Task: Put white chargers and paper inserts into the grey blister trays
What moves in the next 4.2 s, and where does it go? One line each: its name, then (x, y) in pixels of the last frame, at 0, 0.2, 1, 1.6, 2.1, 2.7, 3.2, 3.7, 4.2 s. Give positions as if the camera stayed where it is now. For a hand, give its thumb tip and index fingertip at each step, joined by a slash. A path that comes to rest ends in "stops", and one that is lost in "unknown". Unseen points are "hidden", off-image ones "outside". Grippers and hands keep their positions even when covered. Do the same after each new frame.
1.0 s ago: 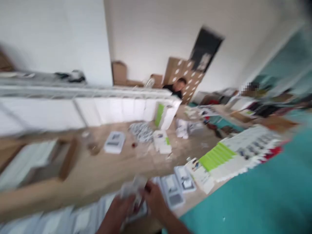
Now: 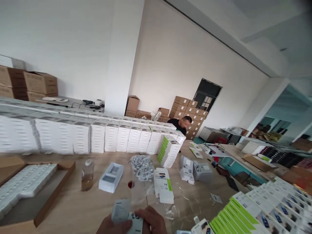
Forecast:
stack of white paper inserts: (119, 220) (120, 213) (131, 200) outside outside outside outside outside outside
white printed paper insert: (134, 231) (135, 225) (142, 219) outside outside outside outside outside outside

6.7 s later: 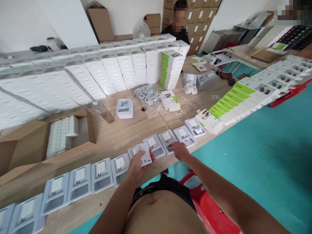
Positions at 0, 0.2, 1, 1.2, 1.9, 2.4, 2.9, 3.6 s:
stack of white paper inserts: (144, 155) (145, 154) (141, 149) (135, 145) (136, 144) (141, 147) (135, 153) (133, 154)
white printed paper insert: hidden hidden (150, 152) (149, 150) (147, 150) (151, 155) (158, 153) (155, 154)
left hand: (146, 151)/(151, 149) (147, 150)/(150, 148) (146, 148)/(147, 146) (146, 148)/(145, 145) (145, 142)/(143, 148) (148, 151)/(147, 156) (140, 152)/(142, 154) (138, 151)/(138, 149)
right hand: (175, 149)/(170, 150) (177, 147)/(171, 146) (153, 148)/(150, 146) (156, 145)/(150, 144) (149, 141)/(151, 146) (150, 153)/(152, 154) (158, 151)/(158, 151) (159, 151)/(159, 151)

